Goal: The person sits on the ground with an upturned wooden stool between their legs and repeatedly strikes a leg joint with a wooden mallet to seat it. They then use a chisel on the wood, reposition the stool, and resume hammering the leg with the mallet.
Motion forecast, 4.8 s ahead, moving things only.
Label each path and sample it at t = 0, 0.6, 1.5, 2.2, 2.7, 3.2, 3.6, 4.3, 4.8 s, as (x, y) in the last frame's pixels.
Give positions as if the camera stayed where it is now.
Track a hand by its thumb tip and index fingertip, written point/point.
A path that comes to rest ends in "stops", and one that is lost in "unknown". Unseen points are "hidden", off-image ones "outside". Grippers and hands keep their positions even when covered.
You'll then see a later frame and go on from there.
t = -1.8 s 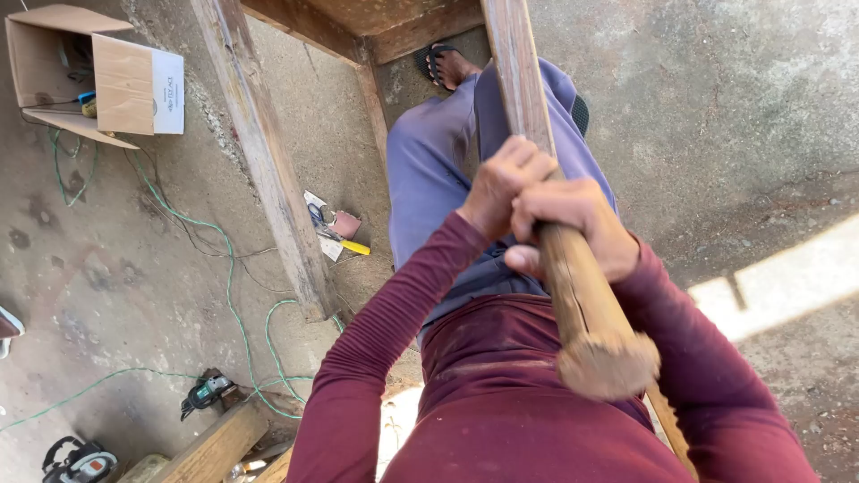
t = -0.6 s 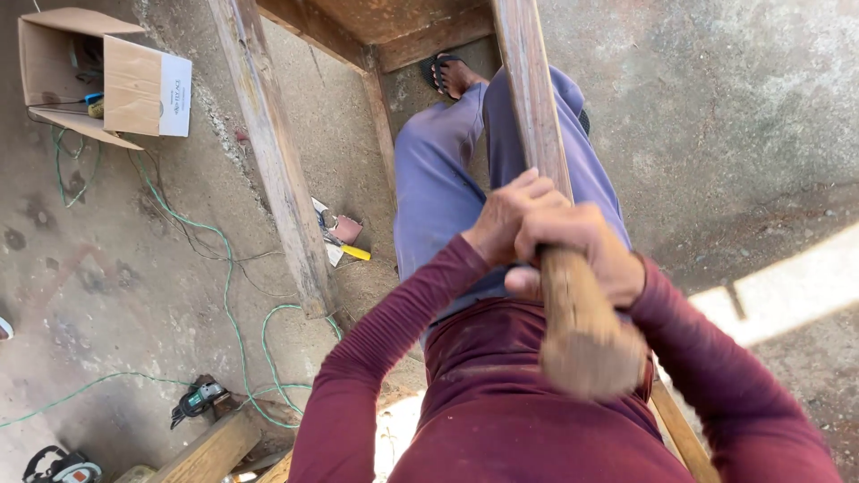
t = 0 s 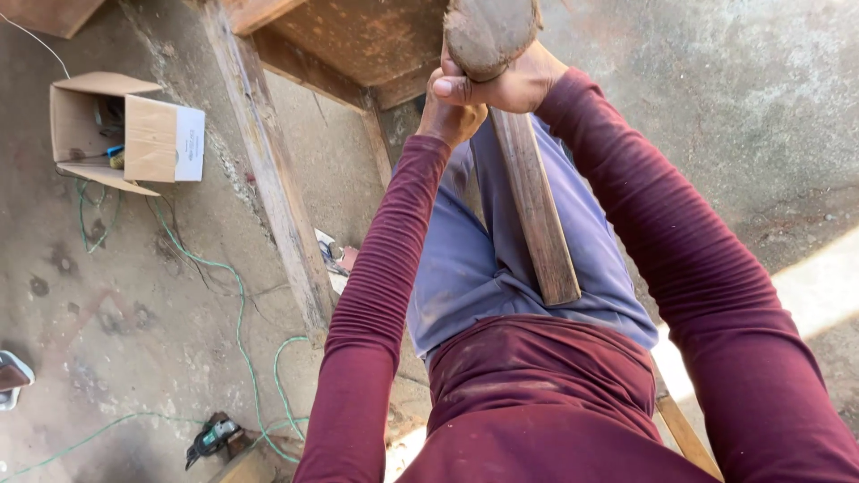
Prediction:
wooden-handled chisel: (489, 40) (535, 251) (514, 72) (549, 241) (491, 51) (544, 228) (518, 211) (544, 223) (667, 372)
left hand: (483, 79)/(481, 51) (520, 184)/(521, 175) (495, 97)/(483, 61) (522, 211)/(526, 199) (488, 87)/(451, 32) (514, 167)/(513, 164) (502, 164)/(504, 149) (520, 174)/(523, 161) (548, 308)/(547, 261)
right hand: (433, 93)/(454, 72) (467, 248)/(492, 225) (439, 124)/(468, 106) (477, 239)/(502, 225) (429, 96)/(451, 87) (471, 229)/(498, 216) (451, 216)/(475, 197) (468, 229)/(498, 207) (578, 347)/(593, 331)

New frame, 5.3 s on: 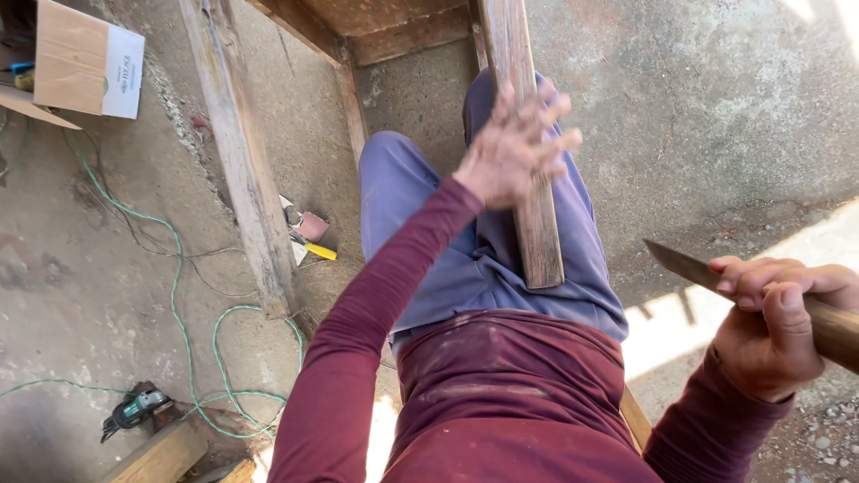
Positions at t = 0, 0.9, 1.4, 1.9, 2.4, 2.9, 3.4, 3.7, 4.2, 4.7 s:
wooden-handled chisel: (792, 311) (485, 80) (578, 70) (562, 235) (511, 16) (558, 113) (516, 35) (556, 27) (582, 222) (521, 67)
left hand: (563, 166)/(578, 130) (505, 143)/(511, 117) (534, 98)/(531, 70) (533, 172)/(540, 152) (498, 69)/(501, 51) (525, 131)/(512, 105) (502, 83)/(502, 71) (505, 82)/(501, 81) (538, 193)/(537, 174) (509, 116)/(514, 97)
right hand: (794, 282)/(782, 295) (460, 130)/(460, 77) (498, 108)/(527, 95) (498, 245)/(524, 219) (450, 98)/(475, 71) (479, 161)/(513, 144) (458, 106)/(485, 81) (479, 87)/(505, 76) (508, 252)/(544, 235) (454, 122)/(482, 98)

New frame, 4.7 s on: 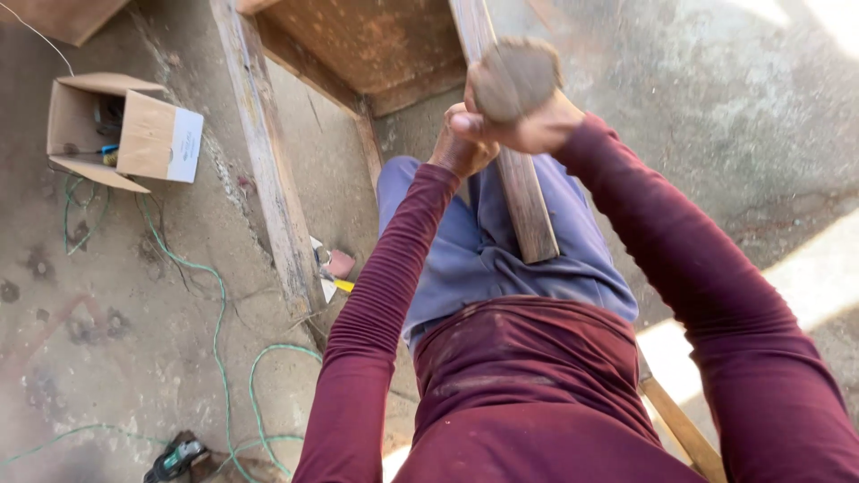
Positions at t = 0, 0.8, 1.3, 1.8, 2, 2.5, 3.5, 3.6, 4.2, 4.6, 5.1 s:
wooden-handled chisel: (510, 86) (536, 204) (476, 111) (528, 128) (550, 187) (537, 113) (479, 95) (497, 106) (529, 260) (478, 331) (450, 272)
left hand: (507, 134)/(510, 117) (518, 190)/(510, 160) (496, 157)/(502, 137) (518, 172)/(521, 159) (531, 199)/(525, 173) (501, 155)/(500, 144) (471, 138)/(472, 116) (478, 143)/(479, 122) (502, 206)/(506, 188) (502, 231)/(510, 214) (481, 179)/(486, 155)
right hand: (453, 128)/(476, 107) (472, 221)/(503, 208) (446, 166)/(456, 141) (475, 184)/(503, 169) (490, 223)/(513, 211) (473, 164)/(501, 150) (430, 147)/(443, 126) (435, 149)/(457, 132) (460, 253)/(481, 229) (433, 298)/(459, 280) (418, 235)/(439, 221)

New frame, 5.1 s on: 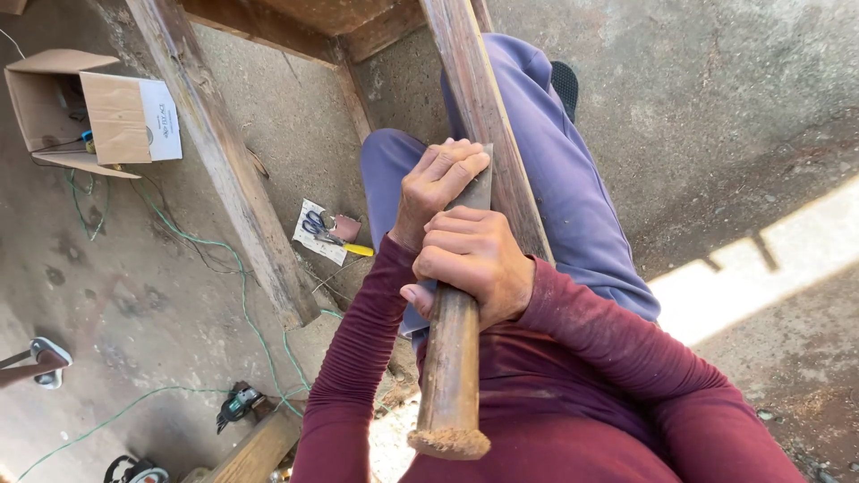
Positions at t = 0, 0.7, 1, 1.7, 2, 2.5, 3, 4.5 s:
wooden-handled chisel: (455, 319) (488, 324) (511, 352) (485, 289) (509, 340) (527, 385) (536, 403) (541, 384)
left hand: (478, 182)/(482, 154) (499, 189)/(504, 159) (513, 231)/(520, 206) (491, 165)/(495, 134) (514, 207)/(523, 184) (527, 265)/(536, 242) (528, 299)/(535, 277) (532, 302)/(534, 291)
right hand: (411, 294)/(434, 275) (437, 299)/(465, 278) (458, 340)/(488, 321) (439, 263)/(466, 248) (464, 314)/(488, 299) (483, 372)/(509, 356) (487, 393)/(512, 380) (491, 386)/(510, 375)

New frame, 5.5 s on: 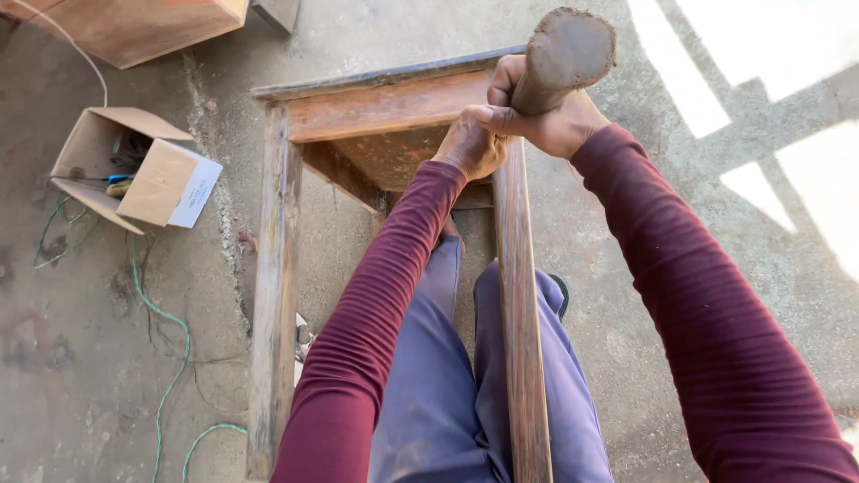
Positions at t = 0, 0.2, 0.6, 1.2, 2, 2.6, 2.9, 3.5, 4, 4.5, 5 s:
wooden-handled chisel: (550, 74) (541, 60) (526, 69) (523, 61) (518, 49) (532, 90) (519, 204) (519, 148) (535, 74) (527, 157) (561, 272)
left hand: (510, 132)/(504, 133) (496, 110)/(498, 110) (495, 93)/(496, 88) (502, 104)/(518, 92) (486, 95)/(486, 92) (497, 136)/(504, 132) (512, 179)/(501, 172) (509, 166)/(499, 152) (491, 120)/(491, 119) (506, 178)/(498, 171) (514, 237)/(511, 231)
right hand: (476, 119)/(505, 113) (472, 93)/(496, 84) (469, 70)/(479, 66) (492, 70)/(490, 65) (448, 71)/(471, 75) (448, 101)/(473, 105) (436, 183)/(467, 181) (440, 154)/(472, 149) (456, 93)/(484, 93) (450, 176)/(479, 174) (486, 250)/(505, 256)

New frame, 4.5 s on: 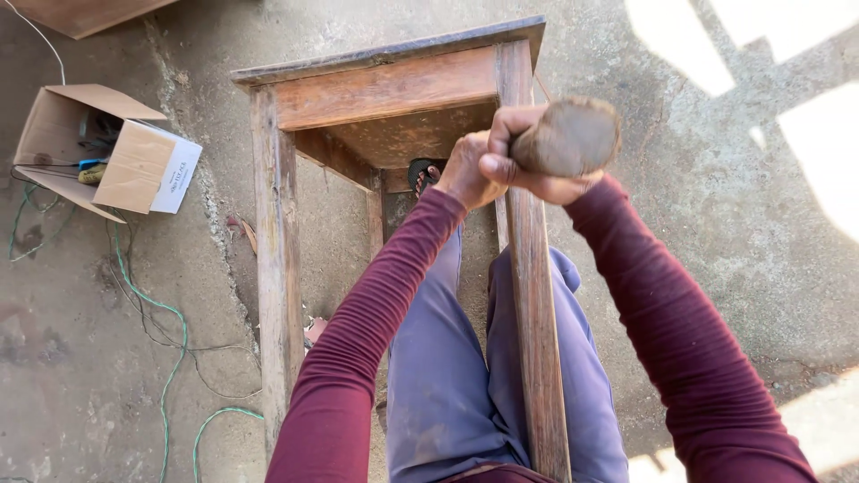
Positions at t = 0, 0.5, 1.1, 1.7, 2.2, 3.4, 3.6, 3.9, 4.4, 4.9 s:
wooden-handled chisel: (550, 144) (590, 268) (611, 50) (618, 178) (637, 165) (607, 243) (620, 287) (574, 107) (534, 91) (514, 244)
left hand: (519, 163)/(511, 155) (531, 227)/(528, 221) (532, 88)/(528, 86) (538, 162)/(533, 161) (547, 143)/(549, 141) (539, 212)/(531, 208) (544, 249)/(540, 240) (525, 122)/(519, 121) (523, 118)/(524, 112) (520, 218)/(514, 203)
right hand: (476, 166)/(506, 164) (525, 252)/(541, 256) (557, 53)/(572, 65) (575, 174)/(587, 176) (597, 156)/(610, 162) (573, 242)/(588, 242) (581, 282)/(597, 284) (519, 129)/(544, 128) (491, 118)/(492, 101) (498, 251)/(524, 237)

